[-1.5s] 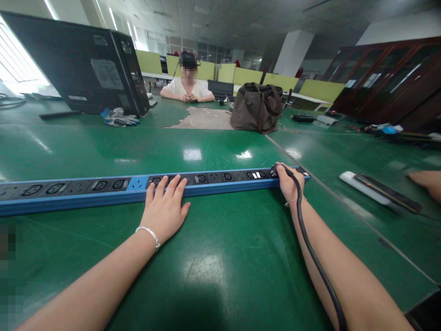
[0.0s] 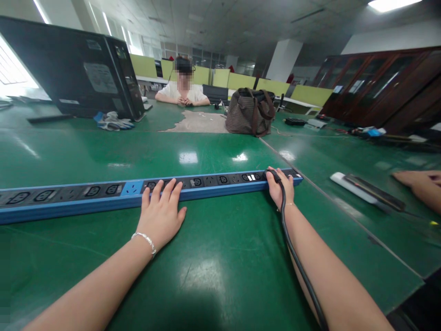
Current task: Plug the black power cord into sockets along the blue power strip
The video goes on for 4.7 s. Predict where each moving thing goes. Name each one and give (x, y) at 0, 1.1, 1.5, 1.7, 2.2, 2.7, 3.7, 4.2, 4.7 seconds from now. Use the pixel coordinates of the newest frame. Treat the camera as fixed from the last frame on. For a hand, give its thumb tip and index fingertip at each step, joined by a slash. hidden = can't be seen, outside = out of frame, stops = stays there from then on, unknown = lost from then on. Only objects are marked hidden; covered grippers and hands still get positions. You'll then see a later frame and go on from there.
black power cord with plug: (287, 237) (264, 235) (259, 233) (258, 232) (253, 233) (251, 232) (260, 235) (204, 236) (197, 240)
left hand: (182, 205)/(180, 184) (183, 205)/(181, 183) (182, 205)/(180, 184) (183, 205)/(181, 184) (182, 205)/(181, 183) (182, 205)/(181, 183) (176, 200)/(170, 179) stops
right hand: (268, 173)/(266, 169) (238, 171)/(236, 169) (237, 172)/(236, 168) (236, 173)/(236, 170) (235, 177)/(236, 171) (235, 177)/(236, 171) (235, 173)/(235, 163) (183, 173)/(183, 173) (179, 176)/(183, 171)

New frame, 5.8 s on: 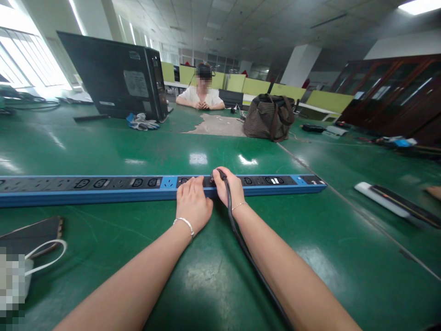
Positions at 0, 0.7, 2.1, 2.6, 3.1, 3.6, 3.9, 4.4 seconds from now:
black power cord with plug: (236, 235) (225, 236) (218, 236) (217, 236) (218, 240) (221, 248) (220, 246) (217, 242)
left hand: (205, 197)/(202, 178) (206, 196)/(203, 178) (206, 195)/(202, 179) (207, 193)/(202, 178) (212, 196)/(220, 179) (213, 189)/(220, 179) (213, 191)/(218, 179) (211, 183)/(216, 179)
right hand: (215, 170)/(213, 170) (209, 173)/(214, 173) (208, 181)/(208, 173) (209, 183)/(209, 173) (217, 191)/(212, 174) (217, 198)/(218, 178) (222, 192)/(217, 180) (223, 192)/(218, 177)

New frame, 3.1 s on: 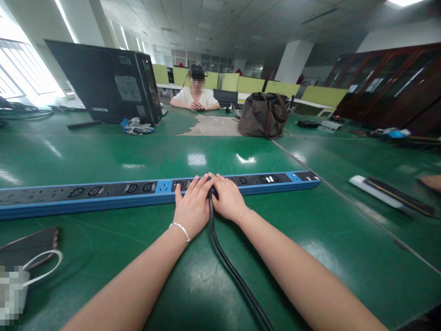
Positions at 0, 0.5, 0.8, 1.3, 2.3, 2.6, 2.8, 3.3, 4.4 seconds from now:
black power cord with plug: (215, 241) (219, 249) (217, 247) (214, 243) (208, 242) (141, 248) (142, 253) (145, 255) (153, 259)
left hand: (207, 198)/(214, 181) (208, 191)/(215, 180) (209, 192)/(213, 181) (206, 185)/(211, 180) (201, 174)/(201, 166) (158, 175)/(153, 166) (154, 182)/(150, 174) (158, 186)/(158, 177) (163, 190)/(162, 179)

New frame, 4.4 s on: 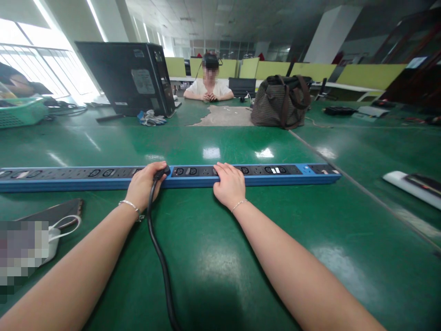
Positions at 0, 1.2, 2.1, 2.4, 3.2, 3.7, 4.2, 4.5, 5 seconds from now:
black power cord with plug: (153, 234) (101, 232) (110, 236) (107, 237) (111, 239) (110, 238) (142, 235) (145, 235) (153, 235)
left hand: (164, 175)/(165, 165) (108, 164)/(97, 157) (123, 170)/(117, 161) (123, 172)/(114, 164) (124, 173)/(115, 165) (113, 169)/(102, 161) (161, 166)/(156, 157) (160, 168)/(158, 159) (163, 169)/(162, 161)
right hand: (219, 181)/(213, 166) (207, 182)/(210, 167) stops

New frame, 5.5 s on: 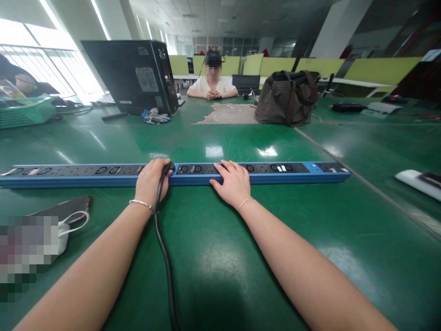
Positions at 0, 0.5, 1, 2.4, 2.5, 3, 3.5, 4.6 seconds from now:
black power cord with plug: (159, 234) (165, 255) (165, 254) (159, 234) (159, 233) (156, 231) (156, 232) (189, 235)
left hand: (170, 171)/(170, 162) (171, 171)/(171, 162) (170, 172)/(170, 163) (171, 172)/(168, 162) (171, 172)/(169, 163) (173, 169)/(169, 159) (174, 170)/(170, 161) (181, 173)/(180, 161)
right hand: (212, 180)/(215, 165) (144, 218)/(135, 202) (145, 221)/(134, 208) (198, 178)/(196, 166) stops

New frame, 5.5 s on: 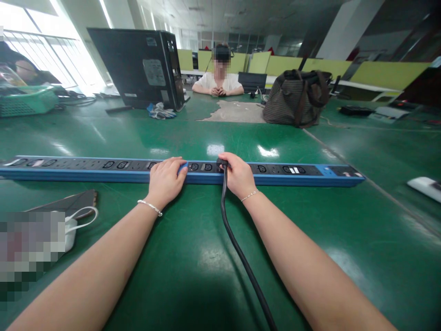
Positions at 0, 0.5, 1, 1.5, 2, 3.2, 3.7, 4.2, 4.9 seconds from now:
black power cord with plug: (229, 232) (231, 234) (226, 235) (227, 234) (263, 229) (293, 246) (296, 246) (349, 254) (347, 255)
right hand: (226, 165)/(215, 158) (225, 166)/(214, 160) (225, 170)/(215, 165) (221, 170)/(214, 160) (263, 149)/(261, 144) (275, 166)/(271, 159) (275, 164)/(272, 160) (343, 159)/(339, 157) (320, 160)/(320, 161)

